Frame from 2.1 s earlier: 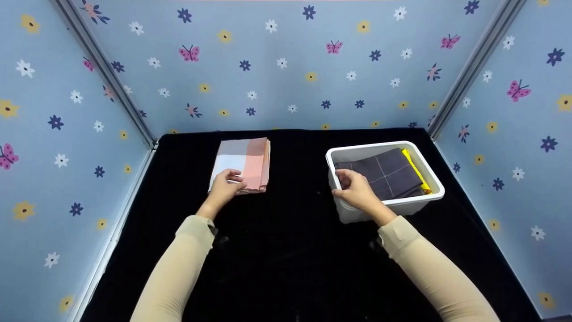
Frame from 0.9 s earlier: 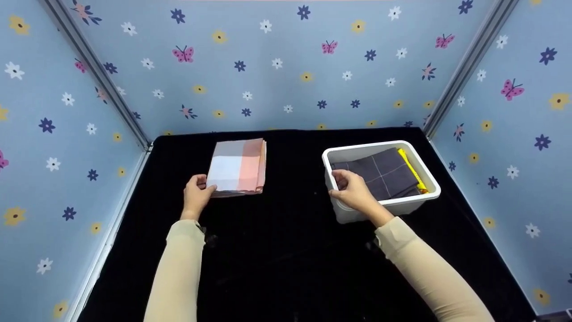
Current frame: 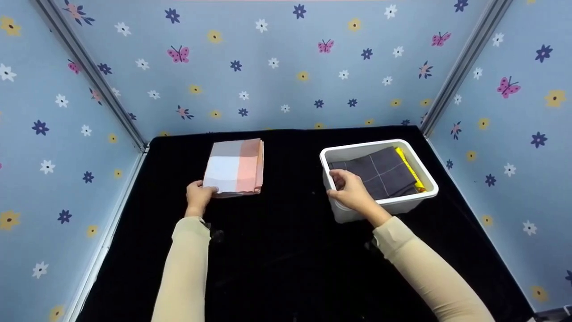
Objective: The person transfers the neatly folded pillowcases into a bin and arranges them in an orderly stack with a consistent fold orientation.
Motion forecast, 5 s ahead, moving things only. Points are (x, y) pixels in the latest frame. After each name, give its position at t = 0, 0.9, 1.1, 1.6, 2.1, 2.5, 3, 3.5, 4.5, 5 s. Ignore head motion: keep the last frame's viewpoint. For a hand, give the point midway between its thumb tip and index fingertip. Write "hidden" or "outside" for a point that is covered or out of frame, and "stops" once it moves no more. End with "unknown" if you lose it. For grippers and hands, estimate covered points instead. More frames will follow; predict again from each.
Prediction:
folded pink plaid pillowcase: (235, 166) (236, 165) (236, 163) (239, 160) (238, 157) (237, 158) (241, 160) (245, 163) (252, 172) (255, 171)
left hand: (205, 181) (212, 171) (212, 165) (216, 152) (216, 142) (218, 140) (222, 140) (226, 141) (235, 147) (235, 145)
right hand: (323, 179) (324, 179) (324, 179) (323, 179) (324, 179) (323, 179) (323, 178) (315, 173) (289, 170) (286, 172)

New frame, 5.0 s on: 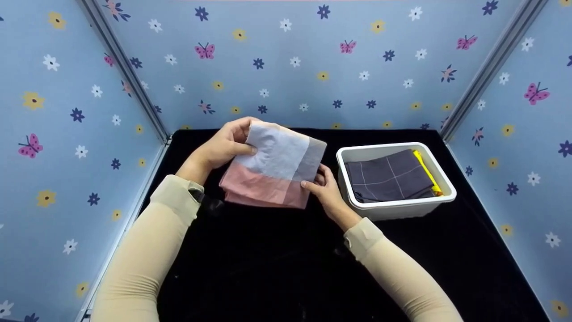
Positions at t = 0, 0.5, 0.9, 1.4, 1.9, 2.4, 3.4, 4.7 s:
folded pink plaid pillowcase: (273, 165) (272, 167) (277, 169) (289, 170) (304, 170) (317, 168) (342, 163) (374, 155)
left hand: (257, 138) (245, 135) (243, 142) (248, 150) (261, 152) (272, 152) (294, 146) (323, 139)
right hand: (303, 169) (301, 173) (308, 171) (319, 165) (332, 157) (345, 150) (370, 149) (399, 143)

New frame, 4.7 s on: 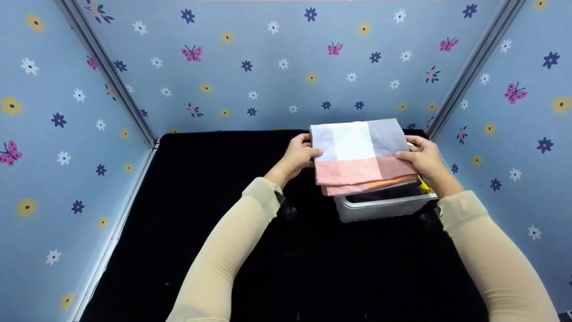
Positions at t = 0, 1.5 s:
folded pink plaid pillowcase: (363, 156) (379, 169)
left hand: (313, 141) (333, 155)
right hand: (388, 143) (403, 155)

